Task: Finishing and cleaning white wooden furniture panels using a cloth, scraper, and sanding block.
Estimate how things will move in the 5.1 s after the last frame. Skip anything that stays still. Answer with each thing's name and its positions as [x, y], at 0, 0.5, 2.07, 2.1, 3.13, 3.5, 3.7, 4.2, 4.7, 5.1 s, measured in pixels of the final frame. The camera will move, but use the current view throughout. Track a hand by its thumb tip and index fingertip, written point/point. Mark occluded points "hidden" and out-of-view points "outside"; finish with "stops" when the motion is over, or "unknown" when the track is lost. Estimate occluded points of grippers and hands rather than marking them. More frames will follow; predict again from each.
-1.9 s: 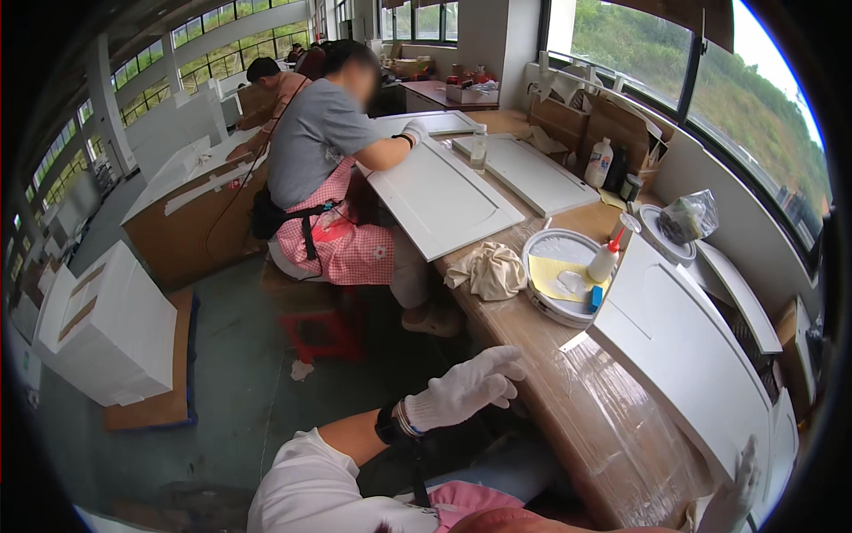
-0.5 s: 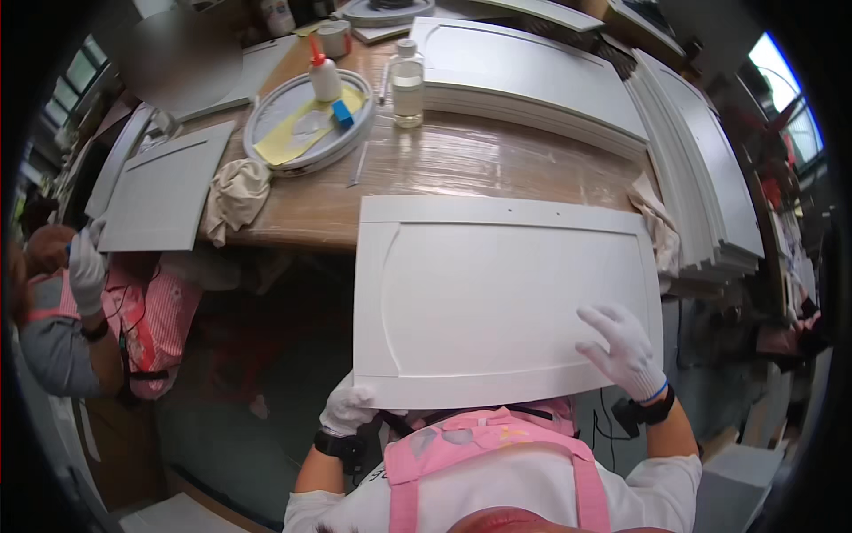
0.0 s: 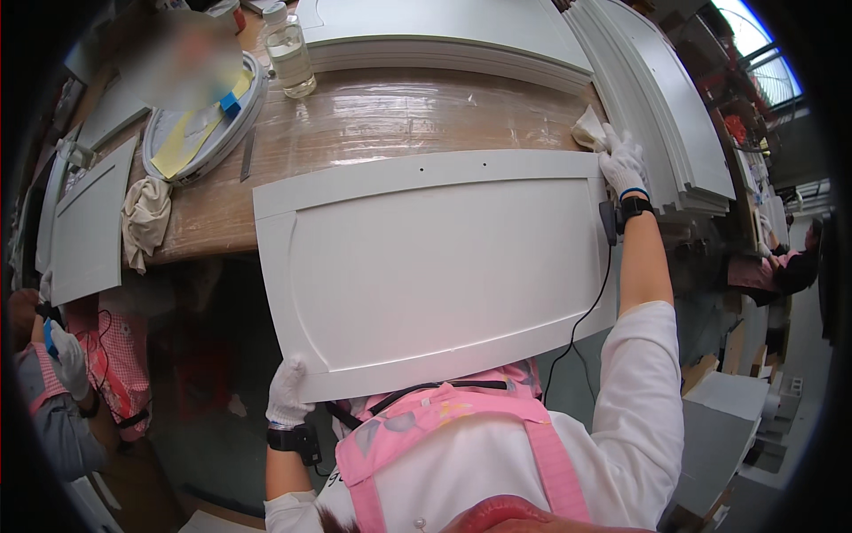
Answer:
white wooden door panel: [446, 273] [443, 246] [433, 256] [431, 256] [429, 248] [429, 246] [426, 247] [433, 246] [487, 236] [494, 246]
cream wiping cloth: [590, 131] [655, 181] [416, 159] [447, 154] [559, 161] [576, 154] [563, 164] [635, 233] [714, 306] [719, 307]
left hand: [293, 358]/[305, 354] [296, 346]/[312, 334] [305, 337]/[313, 315] [305, 338]/[312, 316] [300, 341]/[307, 325] [298, 338]/[306, 322] [295, 340]/[305, 323] [283, 343]/[296, 328] [258, 331]/[272, 320] [252, 322]/[271, 306]
right hand: [603, 151]/[606, 126] [696, 140]/[690, 124] [397, 196]/[386, 177] [437, 186]/[427, 166] [530, 175]/[529, 156] [556, 171]/[553, 150] [540, 178]/[538, 155] [634, 225]/[639, 226] [652, 308]/[630, 289] [647, 326]/[630, 309]

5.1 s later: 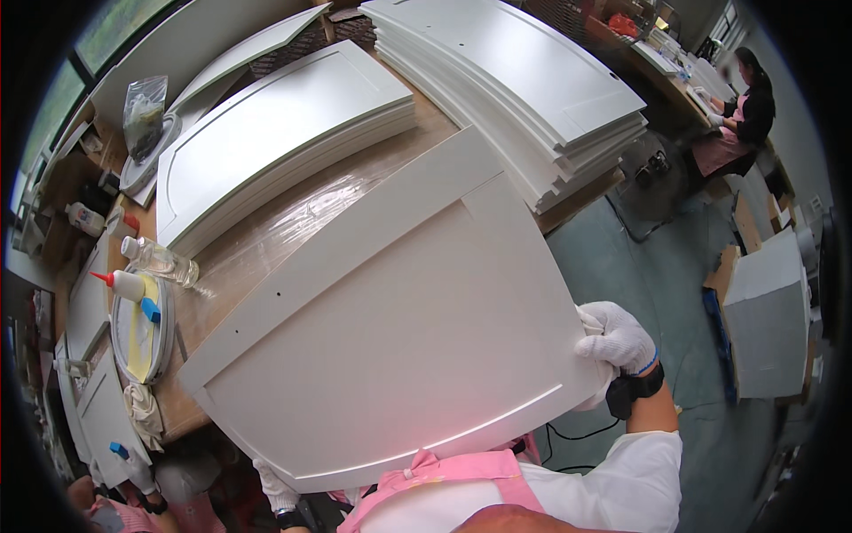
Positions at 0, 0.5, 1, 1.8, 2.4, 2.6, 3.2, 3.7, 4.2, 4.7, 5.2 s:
white wooden door panel: [393, 333] [352, 340] [328, 333] [310, 352] [318, 344] [348, 321] [360, 329] [355, 328] [333, 335] [300, 352] [295, 359]
cream wiping cloth: [595, 357] [567, 296] [432, 260] [353, 338] [307, 385] [325, 428] [479, 279] [620, 282] [269, 439] [242, 226] [252, 224]
left hand: [251, 459]/[266, 439] [247, 447]/[273, 436] [258, 438]/[272, 422] [273, 447]/[280, 433] [274, 444]/[282, 431] [271, 448]/[282, 432] [269, 457]/[271, 444] [270, 451]/[272, 439] [258, 448]/[269, 429] [273, 446]/[288, 434] [277, 441]/[293, 425]
right hand: [576, 349]/[558, 330] [543, 261]/[539, 254] [427, 186]/[427, 165] [348, 321]/[335, 306] [323, 406]/[329, 394] [314, 458]/[299, 445] [490, 306]/[479, 290] [600, 235]/[599, 226] [317, 465]/[292, 458] [260, 216]/[250, 195] [194, 326]/[199, 304]

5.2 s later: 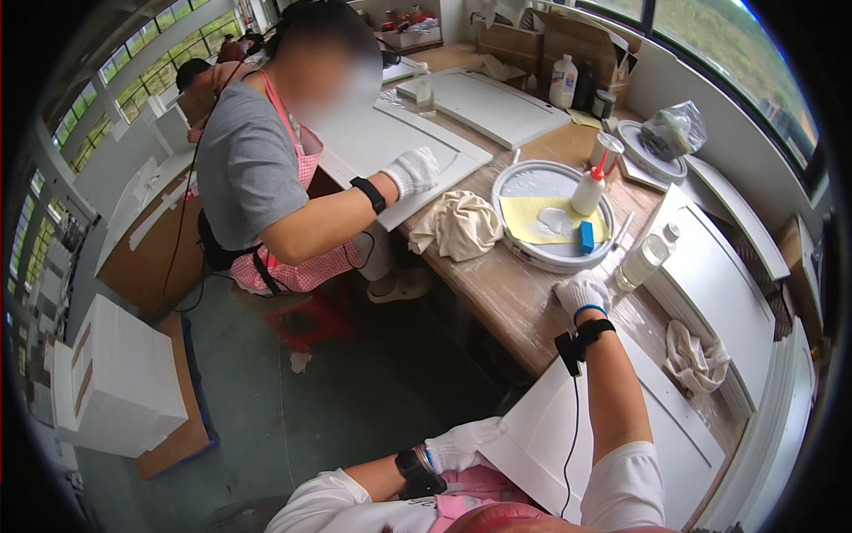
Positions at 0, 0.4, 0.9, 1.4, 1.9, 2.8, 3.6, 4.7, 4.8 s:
white wooden door panel: [606, 433] [594, 444] [616, 451] [608, 449] [616, 427] [619, 423] [609, 421] [603, 428] [603, 427]
thin metal scraper blade: hidden hidden hidden hidden [618, 372] [521, 393] [573, 337] [518, 422] [514, 423]
left hand: [502, 423]/[516, 430] [507, 436]/[521, 439] [514, 457]/[526, 458] [507, 464]/[518, 459] [490, 420]/[506, 413] [486, 425]/[502, 417] [479, 426]/[498, 426] [476, 445]/[500, 421] [476, 445]/[499, 421]
right hand: [561, 285]/[578, 284] [580, 290]/[587, 294] [568, 285]/[574, 286] [569, 286]/[573, 283] [614, 382]/[616, 374] [549, 401]/[544, 386] [581, 362]/[577, 345] [535, 439]/[534, 424] [536, 437]/[535, 422]

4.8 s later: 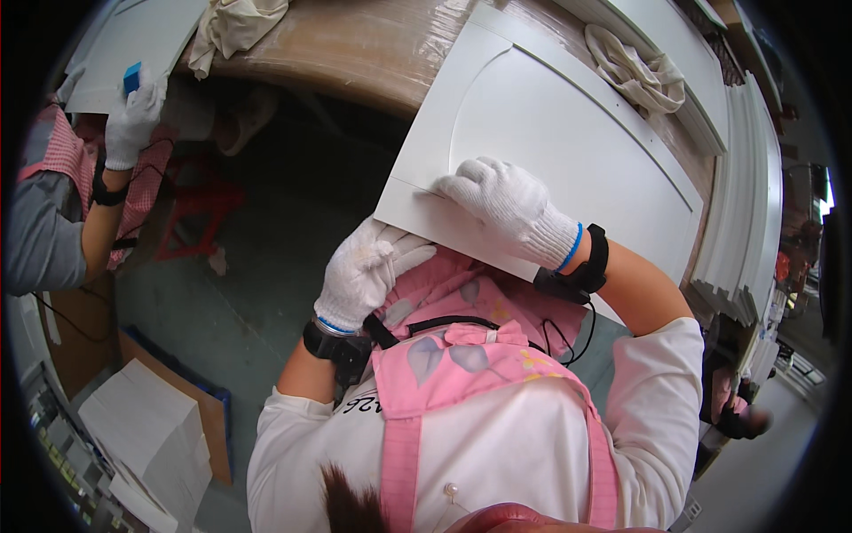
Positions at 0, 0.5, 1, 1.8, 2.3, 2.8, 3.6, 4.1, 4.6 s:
white wooden door panel: [552, 163] [552, 160] [551, 163] [547, 170] [574, 186] [566, 198] [561, 195] [564, 197] [558, 194]
thin metal scraper blade: [426, 192] [405, 199] [445, 155] [488, 202] [510, 228] [564, 275] [655, 317] [660, 315] [626, 307]
left hand: [387, 246]/[406, 198] [388, 246]/[406, 197] [389, 249]/[408, 198] [372, 248]/[393, 200] [365, 171]/[391, 168] [380, 163]/[391, 160] [367, 162]/[377, 157] [372, 165]/[382, 159] [363, 157]/[371, 154]
right hand: [463, 200]/[452, 179] [442, 208]/[434, 196] [477, 192]/[455, 171] [445, 270]/[423, 257] [523, 265]/[521, 233] [585, 307]/[590, 286] [652, 328]/[661, 318] [654, 326]/[664, 315] [624, 328]/[633, 318]

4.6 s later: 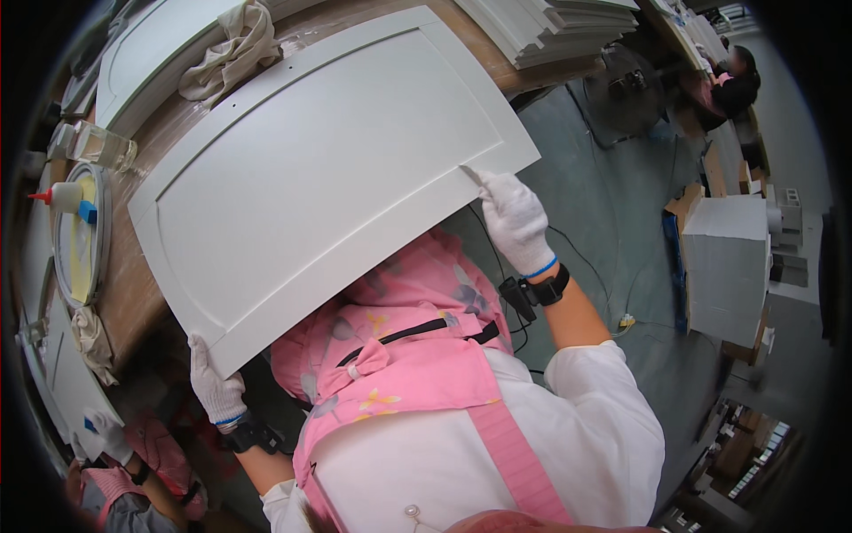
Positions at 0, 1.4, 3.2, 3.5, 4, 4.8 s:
white wooden door panel: [326, 176] [325, 171] [315, 173] [308, 170] [283, 180] [271, 174]
thin metal scraper blade: [470, 175] [545, 143] [491, 159] [296, 295] [268, 300] [280, 238]
left hand: [192, 339]/[200, 325] [190, 338]/[195, 325] [196, 332]/[203, 316] [196, 330]/[202, 317] [194, 351]/[216, 322] [198, 351]/[222, 320]
right hand: [494, 190]/[489, 173] [538, 159]/[539, 150] [482, 184]/[481, 165] [338, 295]/[311, 278] [307, 304]/[289, 288] [305, 261]/[279, 240]

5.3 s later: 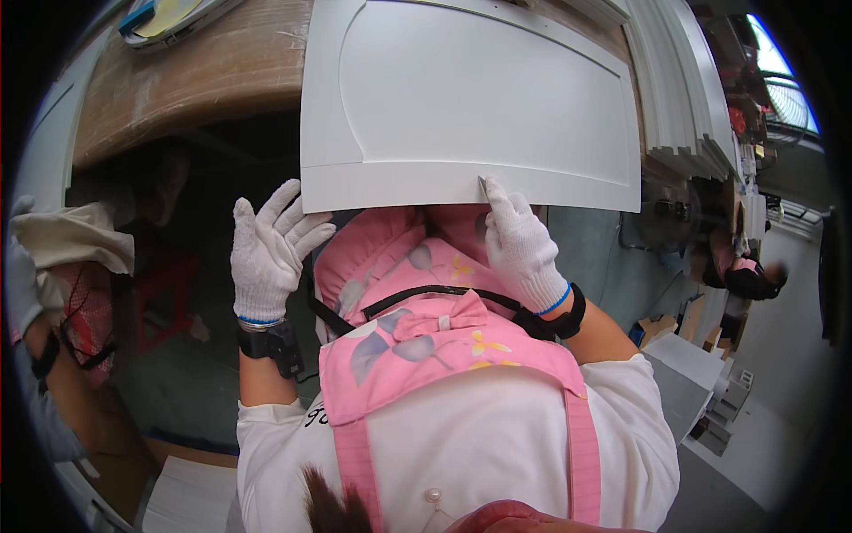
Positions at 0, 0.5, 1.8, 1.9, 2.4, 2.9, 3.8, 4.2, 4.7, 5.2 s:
white wooden door panel: hidden hidden [487, 100] [488, 101] [479, 109] [478, 110] [479, 103] [467, 91] [415, 97] [420, 91]
thin metal scraper blade: [483, 187] [487, 185] [618, 197] [598, 186] [632, 193] [524, 144] [402, 170] [472, 161] [357, 136] [313, 213]
right hand: [497, 219]/[492, 174] [496, 220]/[490, 176] [599, 201]/[615, 180] [578, 203]/[591, 180] [621, 199]/[630, 184] [530, 185]/[532, 149] [428, 215]/[419, 170] [471, 200]/[469, 151] [400, 163]/[354, 128] [377, 219]/[319, 198]

